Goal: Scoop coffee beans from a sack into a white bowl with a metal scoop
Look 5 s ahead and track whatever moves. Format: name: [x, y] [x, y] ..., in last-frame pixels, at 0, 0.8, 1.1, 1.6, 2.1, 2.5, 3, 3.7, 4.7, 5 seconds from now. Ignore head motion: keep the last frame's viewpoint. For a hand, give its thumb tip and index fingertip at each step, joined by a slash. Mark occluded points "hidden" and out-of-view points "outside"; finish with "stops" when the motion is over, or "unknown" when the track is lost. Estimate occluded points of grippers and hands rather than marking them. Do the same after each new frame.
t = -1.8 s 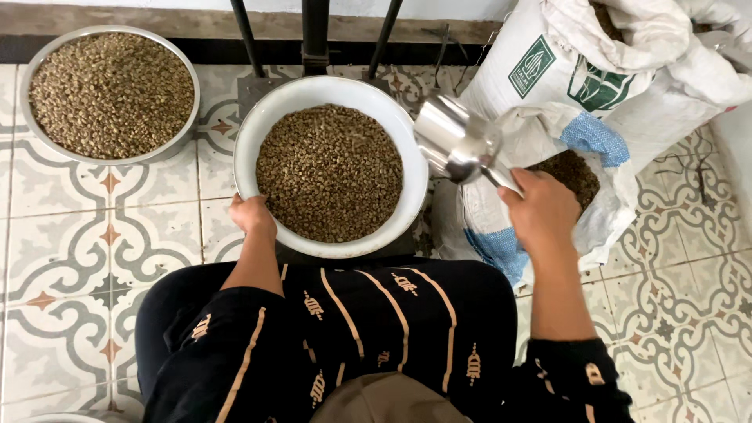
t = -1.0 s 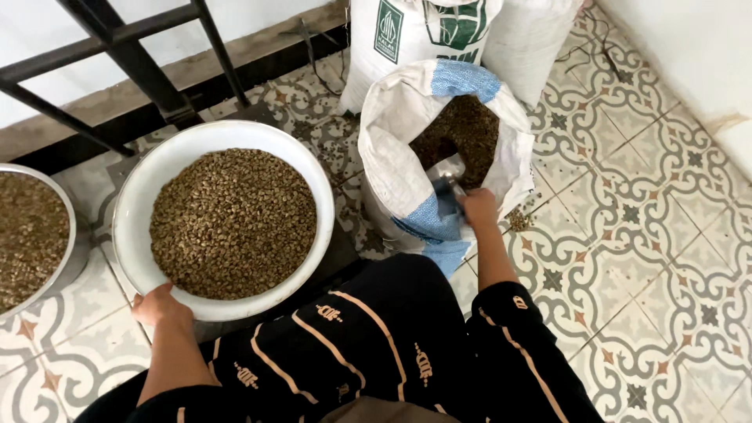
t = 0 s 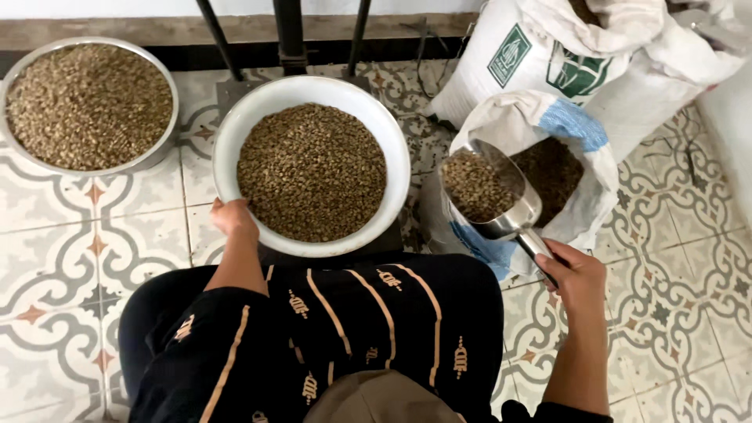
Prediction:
metal scoop: [496, 197] [389, 120] [539, 165] [521, 210] [533, 208] [548, 200] [398, 206] [531, 175] [539, 203] [556, 208]
left hand: [248, 198]/[221, 193] [249, 198]/[231, 192] [249, 199]/[221, 195] [252, 207]/[226, 192] [225, 202]/[222, 199] [244, 192]/[208, 194] [249, 193]/[230, 188] [240, 198]/[233, 195] [225, 220]/[215, 212] [224, 192]/[208, 199]
right hand: [536, 257]/[543, 242] [439, 169]/[448, 147] [545, 234]/[562, 224] [527, 241]/[529, 244] [526, 247]/[526, 245] [564, 268]/[569, 261] [455, 233]/[459, 214] [567, 242]/[580, 229] [535, 249]/[535, 245] [570, 271]/[573, 266]

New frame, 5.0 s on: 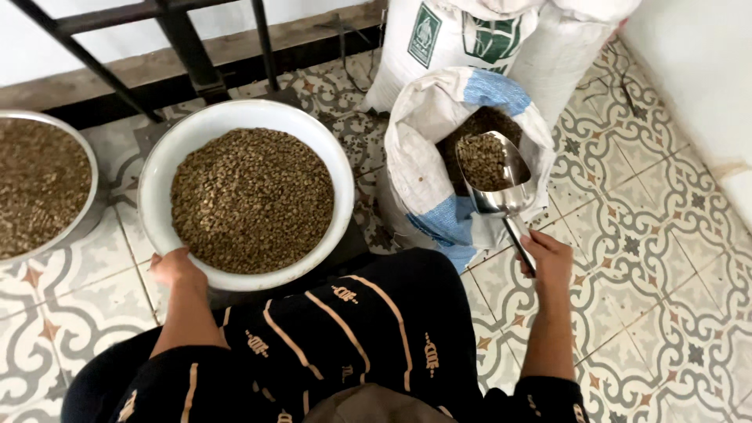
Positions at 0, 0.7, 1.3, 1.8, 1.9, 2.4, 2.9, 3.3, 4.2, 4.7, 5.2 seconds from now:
metal scoop: [495, 177] [320, 154] [416, 130] [481, 191] [471, 187] [468, 178] [470, 176] [347, 206] [491, 183] [459, 187] [486, 175]
left hand: [168, 242]/[154, 252] [191, 243]/[170, 243] [190, 243]/[169, 245] [191, 277]/[176, 258] [183, 282]/[169, 256] [178, 276]/[161, 261] [189, 242]/[155, 247] [192, 239]/[168, 240] [188, 259]/[167, 254] [180, 291]/[166, 262] [183, 240]/[146, 249]
right hand: [521, 236]/[524, 230] [369, 186]/[378, 166] [453, 195]/[467, 173] [503, 214]/[506, 218] [484, 206]/[490, 217] [474, 217]/[477, 212] [512, 234]/[516, 223] [406, 228]/[410, 205] [519, 207]/[523, 213] [465, 215]/[468, 222] [504, 230]/[506, 226]

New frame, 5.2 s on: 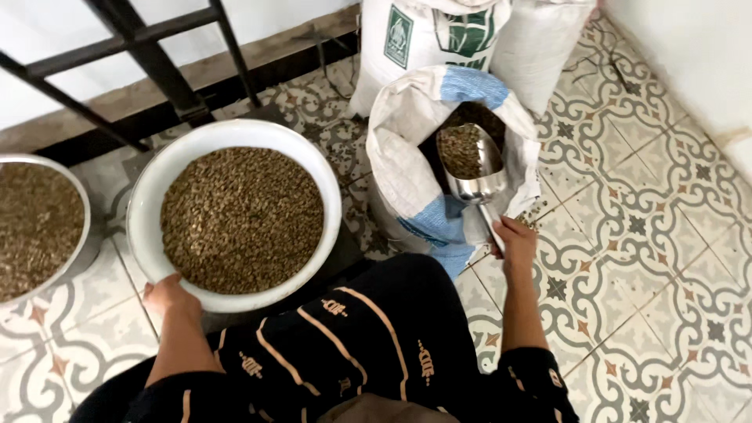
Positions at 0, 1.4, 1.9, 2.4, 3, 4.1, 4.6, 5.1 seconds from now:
metal scoop: [472, 168] [461, 163] [449, 179] [460, 167] [353, 185] [467, 190] [448, 178] [465, 176]
left hand: [183, 261]/[148, 273] [188, 263]/[162, 270] [191, 305]/[173, 282] [163, 283]/[159, 272] [188, 262]/[164, 266] [180, 279]/[155, 280] [180, 309]/[164, 286] [164, 273]/[155, 274]
right hand: [495, 221]/[498, 216] [493, 212]/[506, 202] [454, 203]/[461, 213] [476, 218]/[479, 212] [408, 220]/[414, 199] [486, 207]/[494, 220] [459, 208]/[458, 215] [497, 234]/[502, 223]

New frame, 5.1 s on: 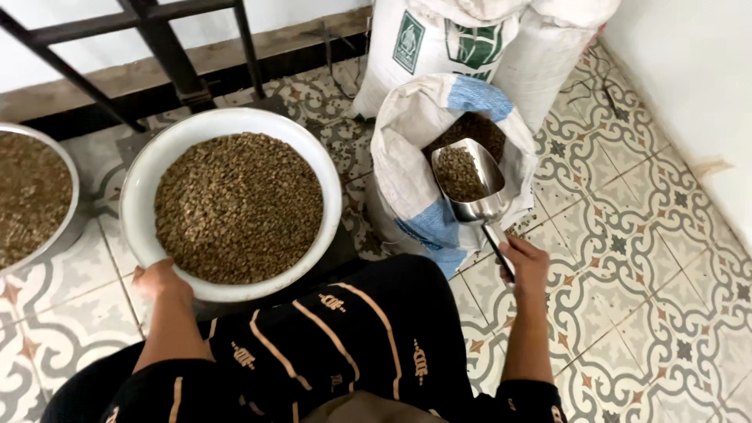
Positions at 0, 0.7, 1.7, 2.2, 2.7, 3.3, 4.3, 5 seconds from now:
metal scoop: [471, 186] [266, 180] [463, 198] [457, 183] [470, 183] [279, 218] [469, 196] [467, 181]
left hand: [154, 261]/[145, 262] [179, 252]/[156, 253] [182, 294]/[163, 270] [164, 281]/[149, 276] [153, 263]/[152, 259] [175, 253]/[153, 254] [176, 286]/[160, 270] [171, 282]/[148, 273]
right hand: [499, 244]/[504, 234] [329, 212]/[334, 185] [480, 222]/[485, 228] [465, 214]/[463, 215] [501, 239]/[506, 229] [341, 237]/[343, 211] [486, 217]/[492, 227] [480, 232]/[480, 229]

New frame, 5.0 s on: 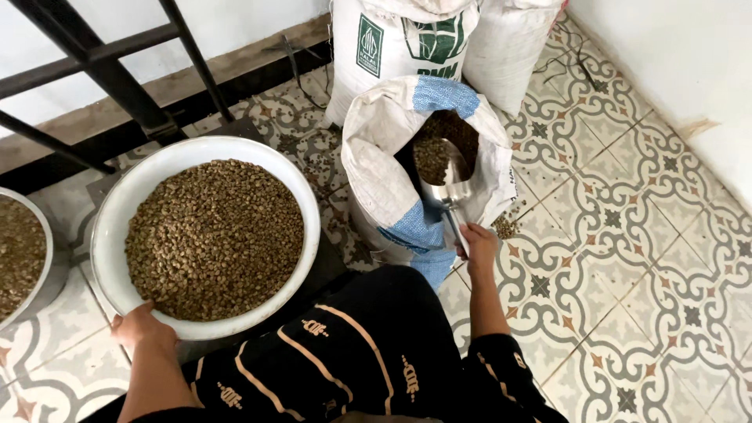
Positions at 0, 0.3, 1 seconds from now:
metal scoop: [443, 176] [448, 183] [295, 191]
left hand: [160, 317]/[136, 310] [157, 287]/[119, 305] [163, 289]/[140, 292]
right hand: [461, 226]/[462, 223] [486, 237]/[490, 231] [348, 218]/[355, 195]

